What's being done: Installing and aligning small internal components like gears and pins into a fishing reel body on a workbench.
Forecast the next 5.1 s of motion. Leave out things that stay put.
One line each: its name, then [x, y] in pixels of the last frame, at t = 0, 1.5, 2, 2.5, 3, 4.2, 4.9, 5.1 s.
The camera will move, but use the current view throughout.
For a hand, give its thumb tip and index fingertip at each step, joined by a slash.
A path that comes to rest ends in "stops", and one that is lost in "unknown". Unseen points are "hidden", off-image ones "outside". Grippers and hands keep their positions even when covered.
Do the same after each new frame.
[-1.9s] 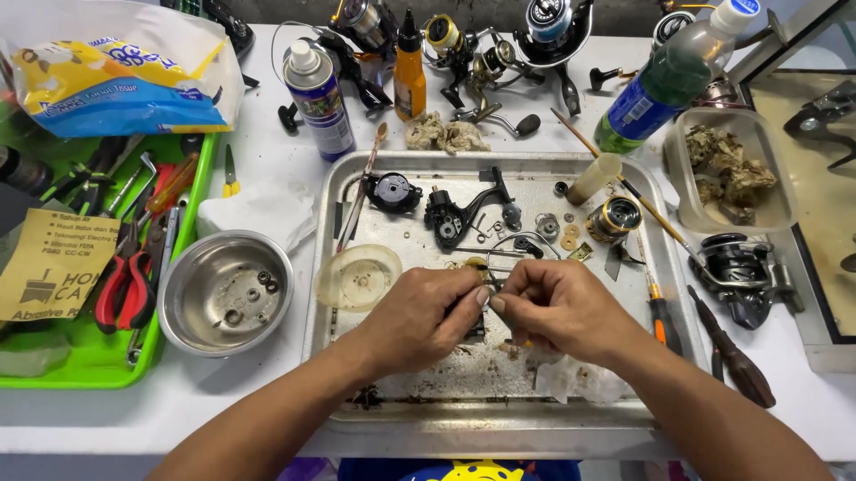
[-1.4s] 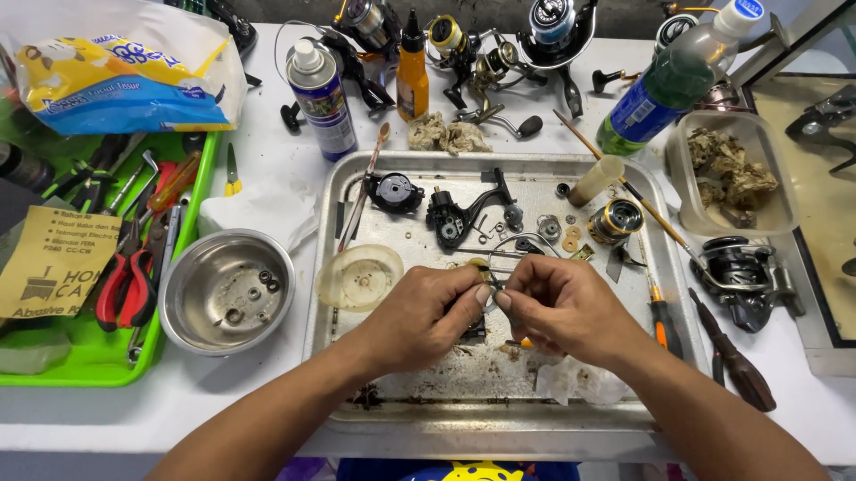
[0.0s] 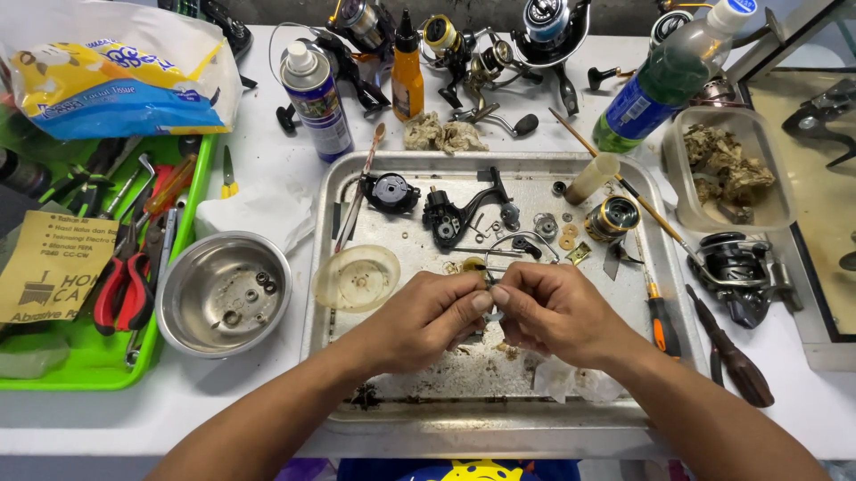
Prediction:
small metal reel gear: [490, 295] [477, 285] [475, 282] [483, 253] [478, 269] [481, 280] [483, 290] [483, 295]
left hand: [485, 294]/[484, 329] [480, 294]/[477, 307] [476, 291]/[475, 300] [476, 256]/[481, 274] [474, 272]/[474, 295] [486, 291]/[481, 296] [485, 300]/[473, 311] [487, 306]/[475, 317]
right hand: [498, 295]/[502, 321] [488, 288]/[486, 302] [487, 287]/[487, 303] [493, 260]/[483, 274] [487, 272]/[485, 288] [491, 274]/[488, 290] [490, 288]/[493, 305] [487, 291]/[500, 313]

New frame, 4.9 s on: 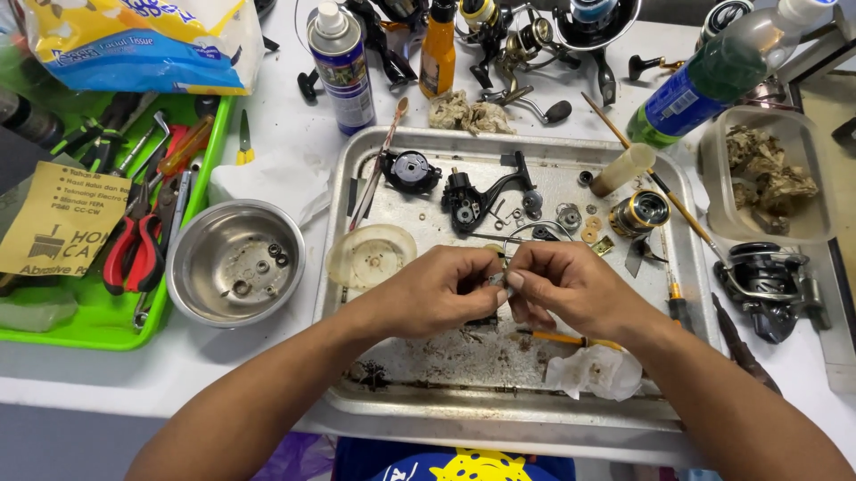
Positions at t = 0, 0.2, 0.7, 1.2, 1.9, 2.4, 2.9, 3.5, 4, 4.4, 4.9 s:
left hand: [504, 291]/[490, 302] [506, 298]/[492, 308] [506, 295]/[492, 306] [506, 297]/[494, 310] [495, 286]/[488, 299] [505, 289]/[495, 298] [500, 281]/[494, 289] [490, 265]/[488, 282] [501, 274]/[489, 298] stops
right hand: [509, 279]/[510, 297] [506, 282]/[517, 305] [509, 280]/[514, 301] [509, 277]/[514, 307] [519, 273]/[508, 262] [508, 275]/[512, 288] [510, 273]/[509, 280] [516, 279]/[509, 270] [506, 291]/[499, 300] [503, 305]/[502, 307] [501, 309]/[501, 317]

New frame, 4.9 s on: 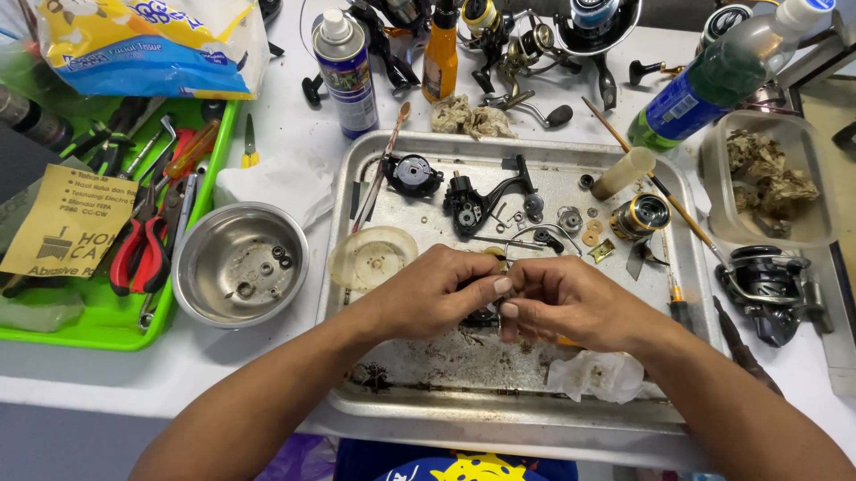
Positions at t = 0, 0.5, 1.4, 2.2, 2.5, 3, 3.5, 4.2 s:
small metal reel gear: [503, 297] [504, 296] [503, 298] [505, 298] [503, 301] [504, 292] [503, 280] [510, 275]
left hand: [505, 279]/[491, 306] [505, 278]/[490, 304] [506, 279]/[490, 308] [506, 280]/[491, 307] [506, 278]/[492, 305] [504, 276]/[493, 302] [497, 271]/[494, 293] [500, 278]/[507, 297]
right hand: [502, 310]/[502, 318] [503, 309]/[503, 316] [502, 311]/[502, 316] [504, 310]/[504, 318] [508, 310]/[502, 318] [507, 305]/[502, 300] [509, 291]/[508, 297] [516, 271]/[515, 290]

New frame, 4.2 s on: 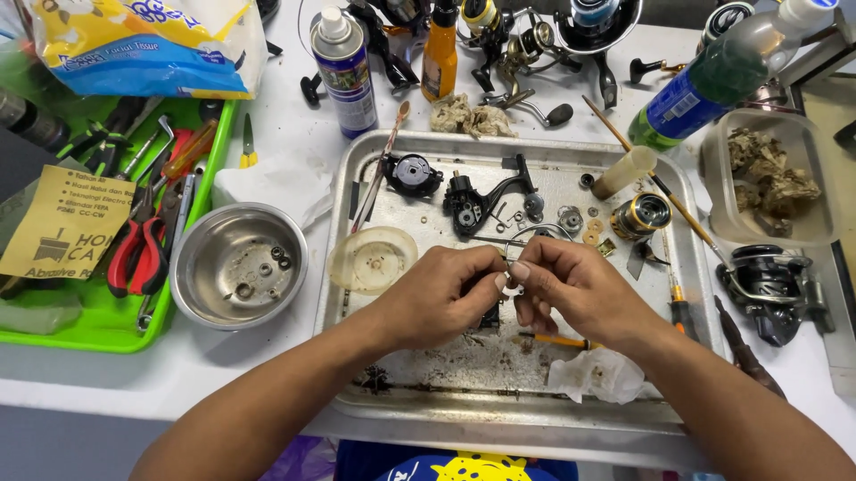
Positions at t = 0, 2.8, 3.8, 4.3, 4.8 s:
small metal reel gear: [510, 275] [504, 274] [507, 273] [512, 290] [511, 295]
left hand: [500, 278]/[506, 297] [497, 276]/[503, 288] [499, 281]/[502, 293] [503, 294]/[497, 305] [503, 302]/[494, 310]

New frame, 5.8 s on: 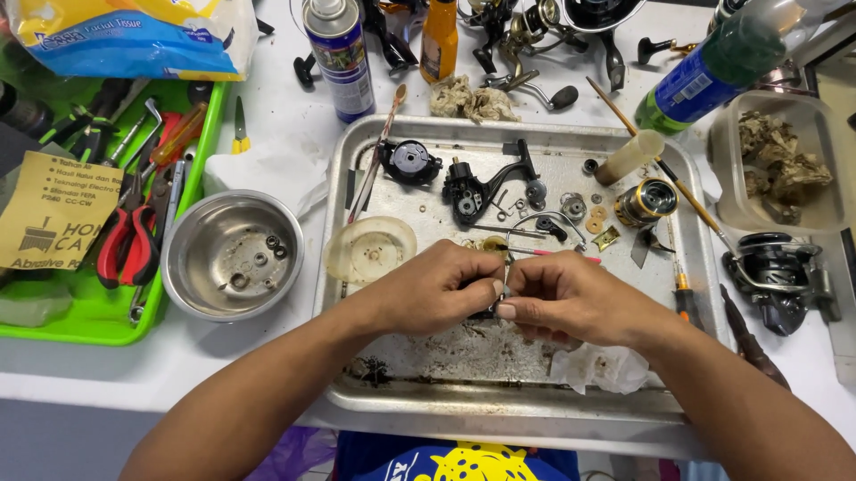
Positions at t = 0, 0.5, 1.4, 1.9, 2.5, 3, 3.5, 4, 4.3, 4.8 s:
left hand: [497, 284]/[483, 308] [501, 280]/[488, 307] [505, 283]/[499, 310] stops
right hand: [507, 310]/[514, 318] [502, 312]/[510, 316] [501, 317]/[519, 316] [507, 308]/[519, 308] [506, 310]/[519, 312] [513, 303]/[525, 302] [508, 302]/[521, 305] stops

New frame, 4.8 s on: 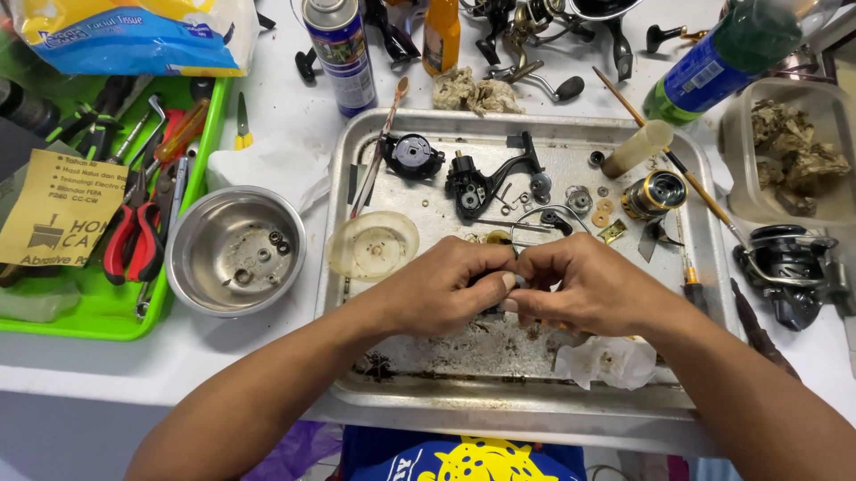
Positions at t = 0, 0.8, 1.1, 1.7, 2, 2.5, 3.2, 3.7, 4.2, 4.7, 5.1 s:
small metal reel gear: [515, 286] [512, 288] [512, 288] [513, 287] [512, 292] [512, 294] [513, 294] [512, 300] stops
left hand: [510, 271]/[501, 299] [508, 272]/[497, 300] [510, 271]/[498, 300] [507, 274]/[496, 302] [508, 277]/[494, 300] [509, 278]/[501, 305] [511, 276]/[499, 302] [506, 287]/[499, 312] [502, 288]/[501, 316] [503, 290]/[502, 316] [507, 291]/[493, 315]
right hand: [510, 302]/[522, 306] [517, 297]/[531, 300] [517, 303]/[531, 304] [523, 296]/[539, 297] [519, 300]/[535, 303] [517, 306]/[534, 310] [517, 307]/[537, 309] [517, 312]/[535, 314] [516, 314]/[532, 321] stops

